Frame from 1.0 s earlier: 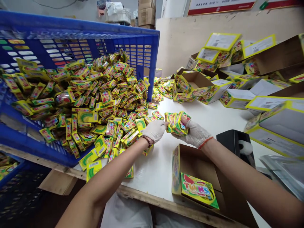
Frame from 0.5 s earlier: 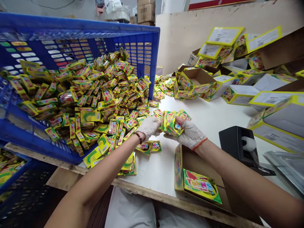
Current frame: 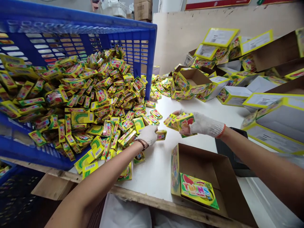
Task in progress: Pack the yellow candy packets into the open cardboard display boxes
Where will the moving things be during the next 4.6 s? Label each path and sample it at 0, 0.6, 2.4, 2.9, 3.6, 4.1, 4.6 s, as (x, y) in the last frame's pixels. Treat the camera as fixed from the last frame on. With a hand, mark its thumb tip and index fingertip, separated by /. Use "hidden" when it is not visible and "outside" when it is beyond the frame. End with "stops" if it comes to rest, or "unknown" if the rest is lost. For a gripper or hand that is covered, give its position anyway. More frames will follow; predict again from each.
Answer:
bunch of yellow candy packets: (181, 123) (179, 133) (194, 170) stops
bunch of yellow candy packets: hidden hidden (157, 142) (163, 146) (158, 141) (161, 139) (157, 133)
left hand: (159, 135)/(158, 134) (171, 120)/(172, 125) (154, 152)/(162, 145) (140, 151)/(139, 145) (126, 138)/(127, 138) (134, 128)/(134, 120) (139, 130)/(140, 130)
right hand: (180, 132)/(173, 116) (181, 143)/(178, 119) (182, 135)/(180, 149) (162, 150)/(165, 148) (154, 143)/(155, 137) (158, 131)/(154, 135) (155, 127)/(150, 126)

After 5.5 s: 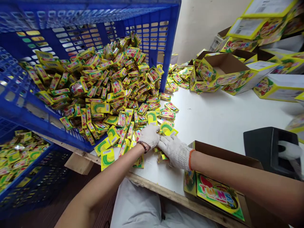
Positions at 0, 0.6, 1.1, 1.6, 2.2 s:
bunch of yellow candy packets: (164, 144) (163, 150) (169, 139) (238, 165) (235, 159)
left hand: (158, 134)/(158, 132) (158, 135)/(160, 134) (143, 132)/(153, 128) (248, 222)/(231, 179) (248, 227)/(228, 180)
right hand: (170, 159)/(158, 142) (171, 157)/(157, 137) (174, 154)/(165, 131) (247, 174)/(216, 147) (244, 167)/(214, 147)

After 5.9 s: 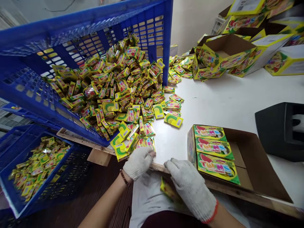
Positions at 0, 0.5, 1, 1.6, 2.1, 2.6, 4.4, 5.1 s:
bunch of yellow candy packets: (170, 190) (170, 176) (170, 163) (161, 153) (157, 150) (264, 164) hidden hidden
left hand: (155, 155)/(154, 160) (155, 154)/(153, 142) (162, 164)/(166, 151) (148, 158)/(153, 158) (153, 142)/(154, 136) (231, 188)/(233, 163) unknown
right hand: (172, 172)/(165, 170) (184, 205)/(172, 203) (170, 165)/(167, 150) (164, 148)/(162, 151) (162, 153)/(157, 148) (273, 167)/(249, 155) (203, 150)/(195, 143) (217, 144)/(217, 147)

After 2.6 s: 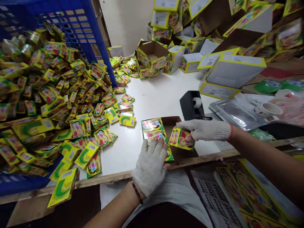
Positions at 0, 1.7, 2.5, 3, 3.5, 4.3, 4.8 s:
bunch of yellow candy packets: (182, 139) hidden hidden hidden (180, 152) stops
small stack of yellow candy packets: hidden (120, 152) (120, 152) (131, 149) (121, 150) (115, 156) (163, 120)
small stack of yellow candy packets: hidden hidden hidden hidden hidden (118, 130) (109, 130)
right hand: (186, 139)/(175, 135) (147, 144)/(141, 140) (158, 134)/(159, 136) (152, 136)/(150, 124) (134, 139)/(127, 140) (126, 148)/(123, 148) (170, 112)/(170, 118)

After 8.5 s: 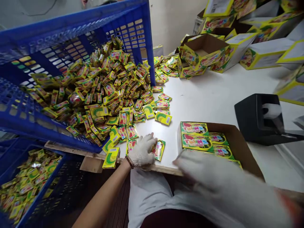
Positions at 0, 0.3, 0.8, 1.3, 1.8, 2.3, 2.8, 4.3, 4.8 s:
small stack of yellow candy packets: (159, 150) (155, 149) (148, 156) (168, 157) (225, 146) (225, 148) (225, 148) hidden hidden
small stack of yellow candy packets: hidden (133, 147) (135, 149) (139, 137) (171, 133) (207, 129) (224, 129) hidden hidden
small stack of yellow candy packets: hidden hidden hidden hidden hidden hidden hidden (135, 154) (202, 141)
left hand: (150, 151)/(156, 140) (135, 150)/(130, 144) (134, 141)/(130, 140) (139, 131)/(137, 128) (171, 127)/(165, 123) (214, 125)/(199, 120) (219, 153)/(209, 132) (133, 159)/(131, 152) (152, 142)/(152, 129)
right hand: (189, 168)/(172, 165) (153, 155)/(152, 143) (155, 154)/(151, 147) (184, 158)/(175, 150) (228, 144)/(216, 142) (222, 133)/(212, 131) (237, 125)/(226, 123) unknown

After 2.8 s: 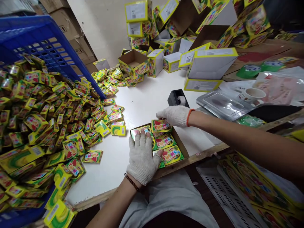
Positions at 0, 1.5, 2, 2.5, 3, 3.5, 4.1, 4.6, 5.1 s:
small stack of yellow candy packets: (161, 125) hidden hidden (161, 132) (161, 132) hidden hidden hidden hidden
small stack of yellow candy packets: hidden (78, 199) (140, 148) (156, 152) (170, 156) stops
small stack of yellow candy packets: (92, 156) (92, 156) (92, 156) (92, 156) (105, 144) (124, 142) (143, 134) (162, 141) (163, 142)
small stack of yellow candy packets: hidden hidden hidden hidden hidden hidden (59, 155) (71, 147) (95, 133)
left hand: (161, 149)/(150, 133) (75, 208)/(71, 200) (104, 167)/(98, 154) (99, 159)/(96, 154) (109, 144)/(108, 144) (118, 143)/(128, 131) (133, 139)/(135, 137) (87, 146)/(83, 146) (100, 138)/(101, 136)

